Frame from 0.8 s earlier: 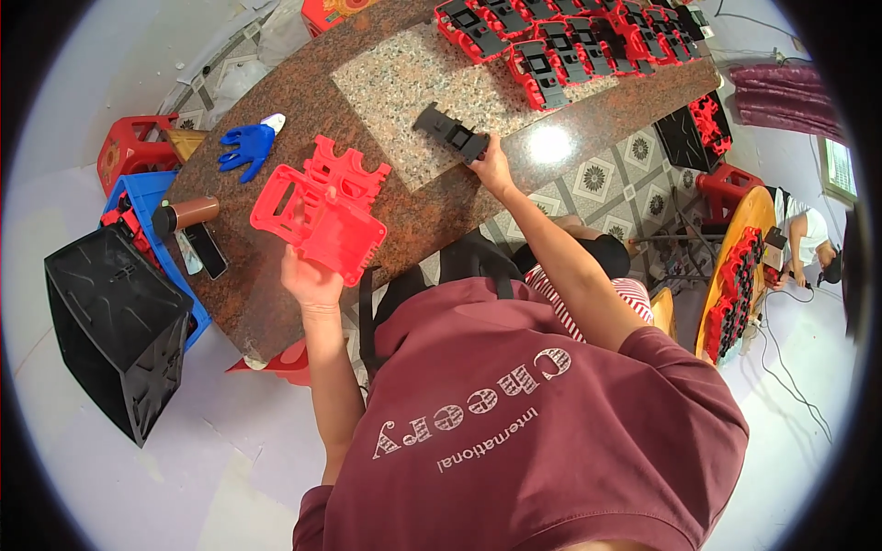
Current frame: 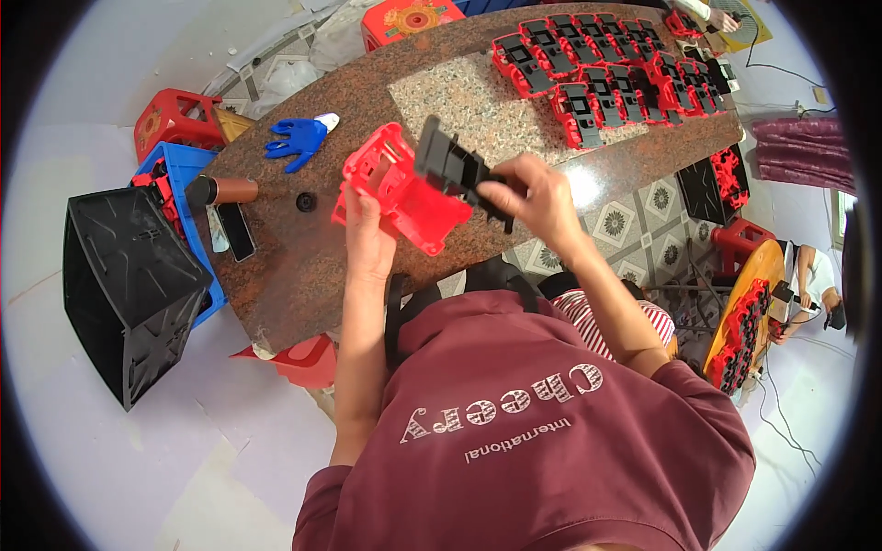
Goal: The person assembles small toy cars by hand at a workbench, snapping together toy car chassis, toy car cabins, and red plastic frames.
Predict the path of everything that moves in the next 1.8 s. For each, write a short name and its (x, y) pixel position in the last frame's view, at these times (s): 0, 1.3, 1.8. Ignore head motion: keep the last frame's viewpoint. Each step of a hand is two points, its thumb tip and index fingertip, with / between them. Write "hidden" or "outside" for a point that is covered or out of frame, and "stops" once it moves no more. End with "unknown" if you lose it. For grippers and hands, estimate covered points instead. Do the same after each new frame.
red plastic car frame: (400, 190) (456, 163) (530, 139)
black toy car chassis: (462, 172) (451, 167) (527, 141)
left hand: (363, 198)/(365, 155) (424, 149)/(426, 127) (507, 117)/(500, 108)
right hand: (482, 191)/(497, 174) (514, 195)/(482, 157) (554, 177)/(560, 156)

